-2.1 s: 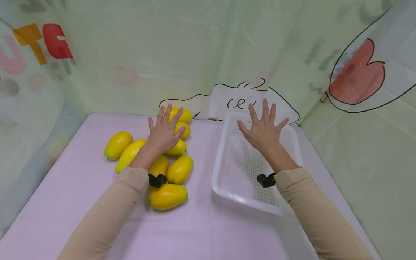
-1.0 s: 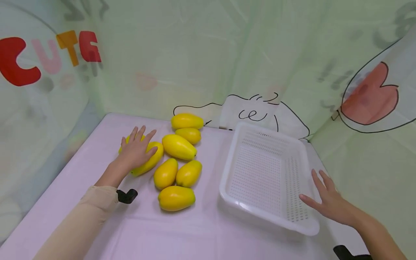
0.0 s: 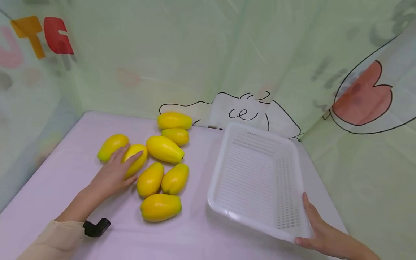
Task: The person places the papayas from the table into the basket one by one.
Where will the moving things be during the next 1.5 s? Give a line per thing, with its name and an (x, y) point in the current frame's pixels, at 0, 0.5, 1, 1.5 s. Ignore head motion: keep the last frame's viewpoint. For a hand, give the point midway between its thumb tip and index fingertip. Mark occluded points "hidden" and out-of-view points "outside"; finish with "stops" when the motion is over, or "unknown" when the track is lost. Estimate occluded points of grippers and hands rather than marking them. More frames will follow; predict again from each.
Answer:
white plastic basket: (257, 180) (255, 179) (254, 176) (243, 173)
yellow papaya: (133, 161) (135, 158) (133, 158) (144, 146)
left hand: (149, 164) (146, 163) (145, 161) (156, 151)
right hand: (309, 215) (306, 211) (303, 204) (293, 197)

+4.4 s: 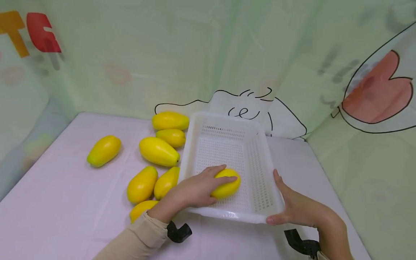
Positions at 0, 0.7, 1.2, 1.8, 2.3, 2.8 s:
yellow papaya: (224, 183) (221, 187) (223, 187) (222, 198) (216, 195) (216, 195)
left hand: (235, 188) (235, 191) (235, 190) (239, 185) (217, 160) (174, 133)

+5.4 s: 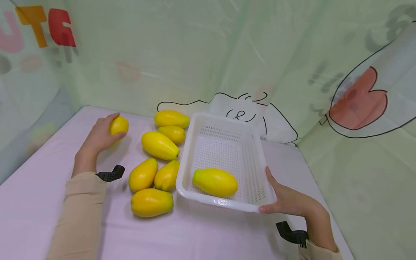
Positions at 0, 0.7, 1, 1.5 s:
yellow papaya: (117, 130) (137, 117) (151, 114) (182, 123)
left hand: (132, 123) (153, 112) (166, 111) (194, 121)

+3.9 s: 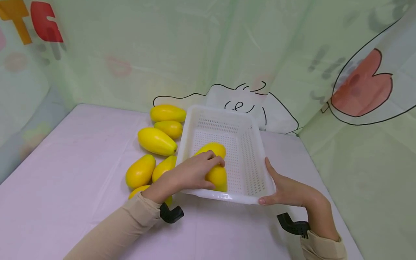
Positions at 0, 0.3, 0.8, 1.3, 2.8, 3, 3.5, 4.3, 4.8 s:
yellow papaya: (216, 178) (217, 178) (222, 184) (228, 183) stops
yellow papaya: (140, 171) (140, 171) (140, 171) (140, 171) (140, 171) (140, 171) (140, 170) (137, 163) (163, 147)
left hand: (229, 177) (230, 178) (231, 182) (230, 183) (173, 153) (170, 157) (166, 165) (159, 158) (180, 146)

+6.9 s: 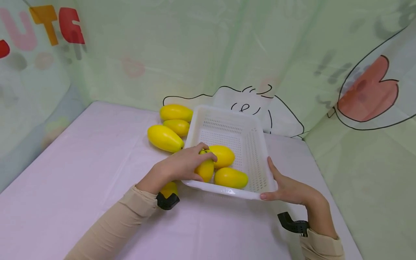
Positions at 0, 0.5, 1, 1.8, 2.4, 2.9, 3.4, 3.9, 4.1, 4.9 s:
yellow papaya: (204, 167) (205, 172) (210, 168) (213, 167) (210, 172) stops
left hand: (219, 171) (221, 169) (221, 168) (220, 164) (218, 152) (177, 122) (166, 127) (165, 127) (167, 128) (163, 128)

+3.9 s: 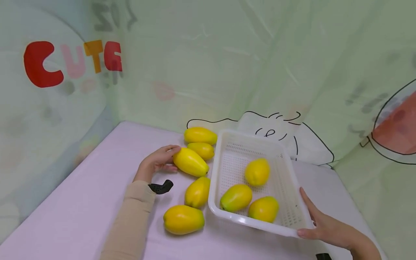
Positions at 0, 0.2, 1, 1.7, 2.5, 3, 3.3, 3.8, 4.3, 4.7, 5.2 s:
yellow papaya: (190, 162) (190, 162) (186, 161) (190, 149) (202, 134) (222, 125) (238, 137) (244, 160) (243, 167) (245, 160) (245, 160)
left hand: (190, 148) (192, 149) (189, 149) (187, 138) (196, 128) (217, 132) (239, 150) (244, 169) (240, 174) (242, 175) (229, 140)

